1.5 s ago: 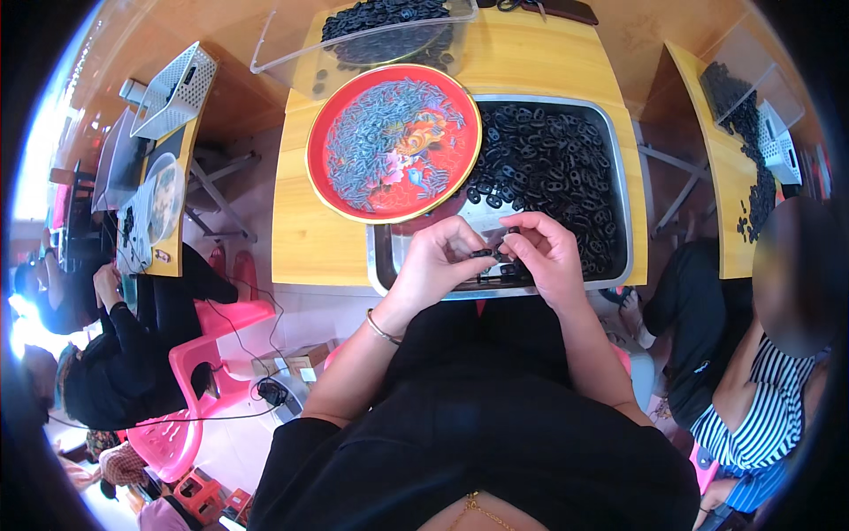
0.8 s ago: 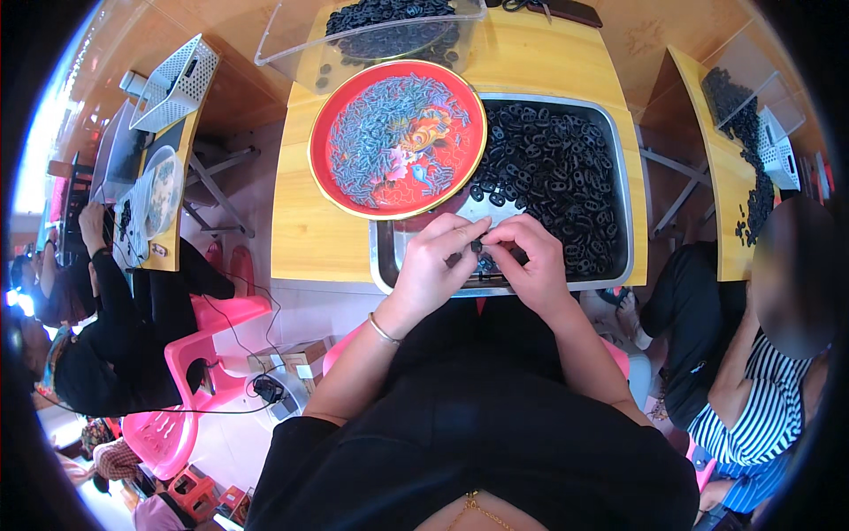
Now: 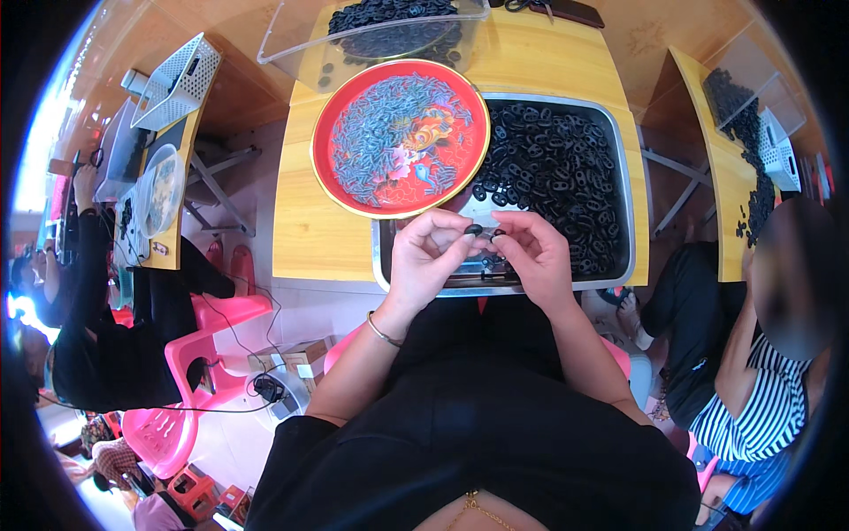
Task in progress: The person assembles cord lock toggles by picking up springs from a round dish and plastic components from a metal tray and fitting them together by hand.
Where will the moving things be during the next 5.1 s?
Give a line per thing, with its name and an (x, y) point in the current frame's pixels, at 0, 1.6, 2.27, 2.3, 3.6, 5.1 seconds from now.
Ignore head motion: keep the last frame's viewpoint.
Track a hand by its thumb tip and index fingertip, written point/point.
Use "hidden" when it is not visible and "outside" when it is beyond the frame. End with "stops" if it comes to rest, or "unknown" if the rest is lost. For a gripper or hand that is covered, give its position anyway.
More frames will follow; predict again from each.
black plastic cord lock housing: (474, 230) (489, 233) (496, 258) (497, 260) (498, 257) hidden
black plastic cord lock plunger: (499, 232) (494, 232) (500, 258) (501, 260) (503, 257) hidden
left hand: (472, 241)/(473, 221) (483, 243)/(488, 221) (488, 252)/(470, 230) (489, 254)/(469, 231) (488, 255)/(473, 233) (416, 141)/(419, 137)
right hand: (502, 236)/(498, 218) (500, 237)/(507, 230) (494, 275)/(490, 240) (494, 275)/(490, 244) (492, 274)/(491, 246) (509, 229)/(503, 219)

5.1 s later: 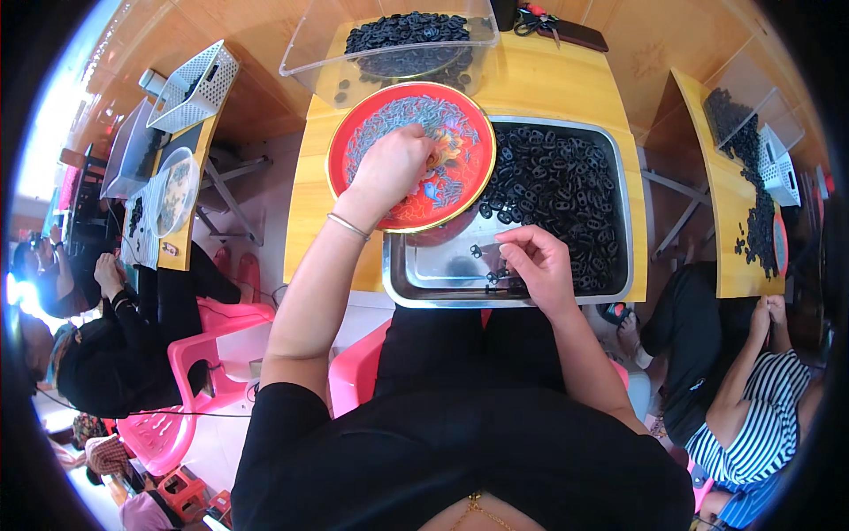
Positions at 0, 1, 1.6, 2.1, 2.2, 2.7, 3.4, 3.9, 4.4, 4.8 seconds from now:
black plastic cord lock plunger: hidden (494, 247) (494, 248) (493, 248) (495, 248) (498, 251) (533, 229) (536, 234) (498, 255) (499, 253)
black plastic cord lock housing: hidden hidden hidden hidden hidden hidden hidden (519, 258) (482, 250) (482, 250)
small metal spring: hidden (478, 244) (484, 249) (486, 250) (490, 252) (490, 252) (526, 232) hidden hidden hidden
left hand: (423, 160)/(426, 157) (472, 239)/(475, 233) (476, 244)/(474, 233) (482, 252)/(477, 236) (484, 254)/(481, 236) (487, 250)/(488, 247) (508, 259)/(509, 242) (511, 262)/(510, 254) (474, 252)/(477, 235) (474, 252)/(478, 237)
right hand: (507, 247)/(502, 237) (498, 250)/(498, 239) (502, 250)/(499, 238) (501, 252)/(500, 241) (501, 253)/(501, 241) (506, 255)/(504, 242) (543, 227)/(541, 217) (536, 237)/(537, 225) (502, 262)/(501, 245) (502, 260)/(503, 244)

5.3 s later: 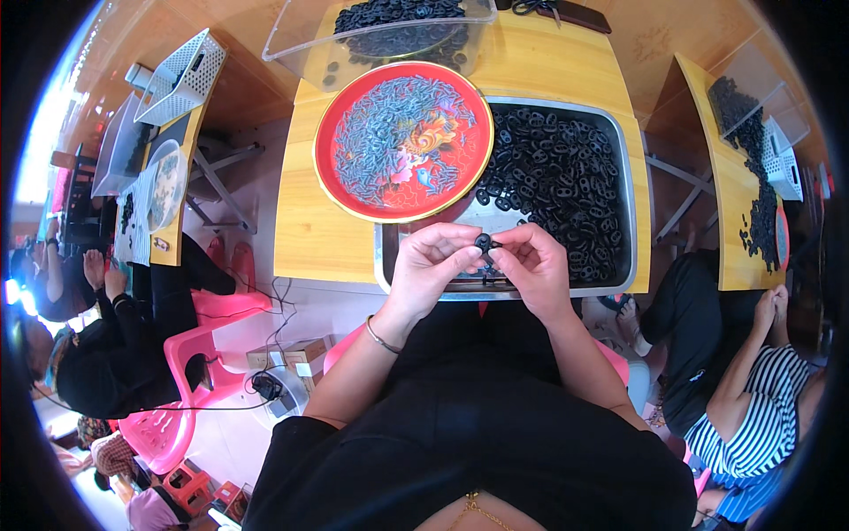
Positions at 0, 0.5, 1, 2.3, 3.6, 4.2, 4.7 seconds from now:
black plastic cord lock plunger: (494, 243) (492, 244) (494, 245) (495, 263) hidden hidden hidden
black plastic cord lock housing: (483, 242) (486, 244) (489, 246) (492, 263) hidden hidden hidden
left hand: (476, 249)/(479, 228) (476, 251)/(482, 231) (480, 252)/(487, 233) (479, 255)/(460, 245) unknown
right hand: (497, 251)/(499, 236) (497, 251)/(502, 239) (498, 250)/(505, 242) (484, 274)/(482, 248) (489, 254)/(484, 242) (489, 252)/(487, 240) (484, 244)/(481, 237)

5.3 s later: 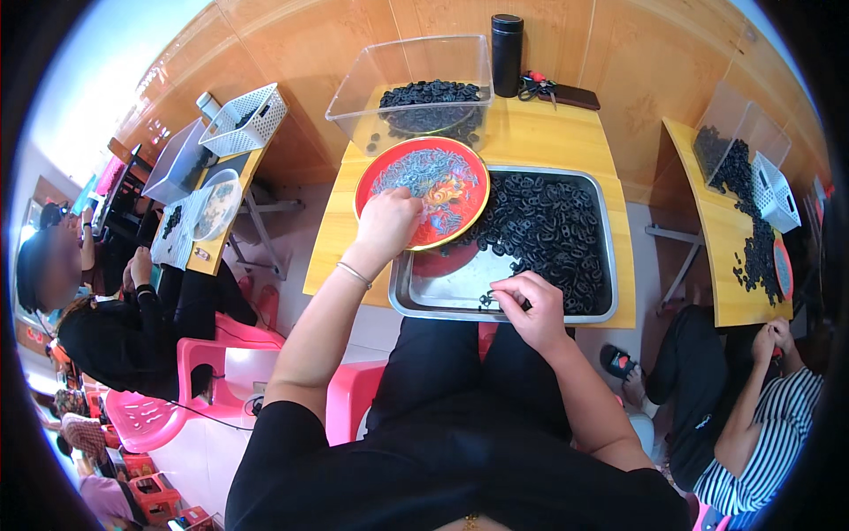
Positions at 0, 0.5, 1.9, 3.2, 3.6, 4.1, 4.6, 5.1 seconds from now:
black plastic cord lock plunger: hidden hidden hidden (487, 272) (486, 275) (488, 271) (486, 274) (528, 232)
left hand: (422, 213)/(421, 211) (420, 208)/(417, 203) (486, 274)/(486, 268) (474, 273)/(475, 261) (477, 276)/(475, 266) (476, 268)/(478, 267) (480, 274)/(479, 269) (462, 315)/(462, 291)
right hand: (502, 290)/(501, 284) (504, 290)/(506, 284) (520, 267)/(518, 262) (493, 275)/(492, 264) (492, 278)/(490, 268) (498, 275)/(493, 262) (496, 277)/(492, 266) (551, 227)/(539, 224)

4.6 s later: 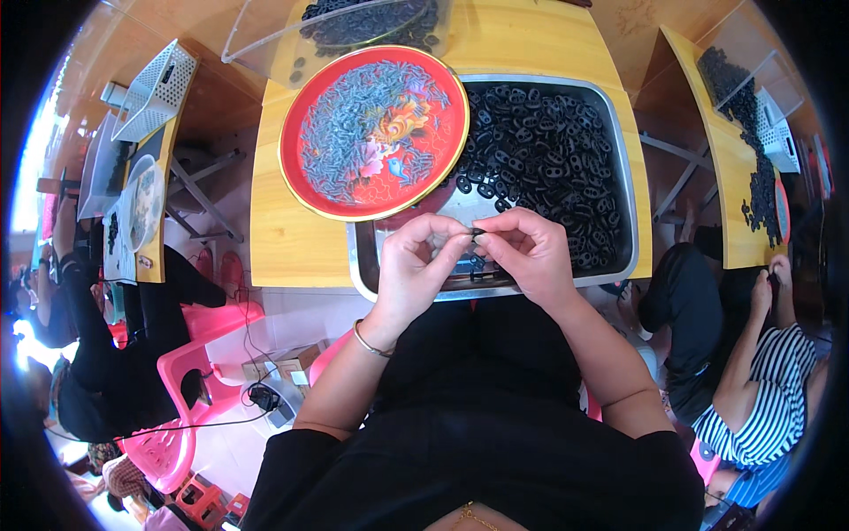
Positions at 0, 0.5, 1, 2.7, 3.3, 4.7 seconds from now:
black plastic cord lock plunger: (478, 232) (544, 189) hidden hidden hidden hidden
left hand: (471, 236)/(468, 229) outside/(516, 529) unknown
right hand: (491, 236)/(483, 221) (578, 183)/(560, 177) unknown

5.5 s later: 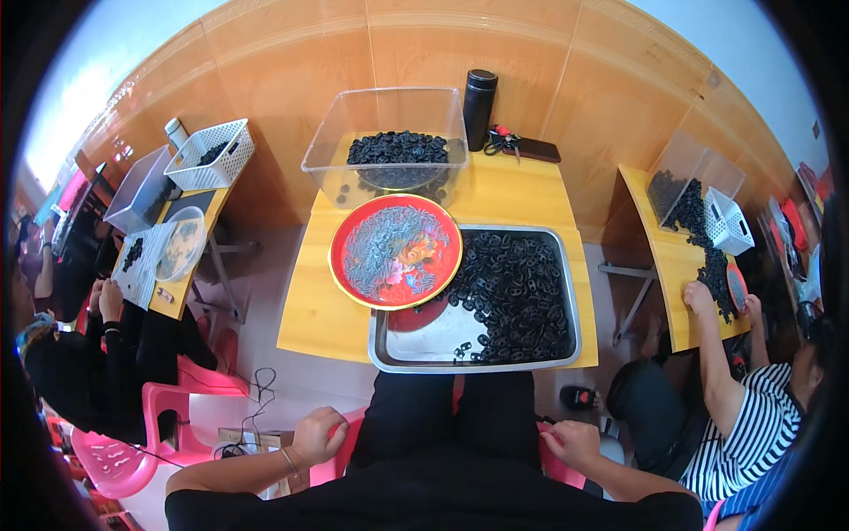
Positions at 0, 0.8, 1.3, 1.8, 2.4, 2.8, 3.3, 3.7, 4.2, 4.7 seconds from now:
left hand: (348, 424)/(346, 424) (350, 429)/(347, 428) (355, 437)/(351, 434) (354, 405)/(351, 406) (357, 410)/(354, 408) (389, 398)/(388, 394) (449, 383)/(452, 376) (466, 340)/(468, 331) (476, 339)/(483, 328) (483, 340)/(486, 336)
right hand: (549, 433)/(556, 432) (551, 436)/(557, 435) (547, 446)/(554, 445) (554, 413)/(560, 412) (551, 416)/(558, 417) (525, 411)/(522, 406) (483, 425)/(482, 421) (489, 405)/(498, 404) (522, 292)/(511, 286) (512, 283)/(498, 269)

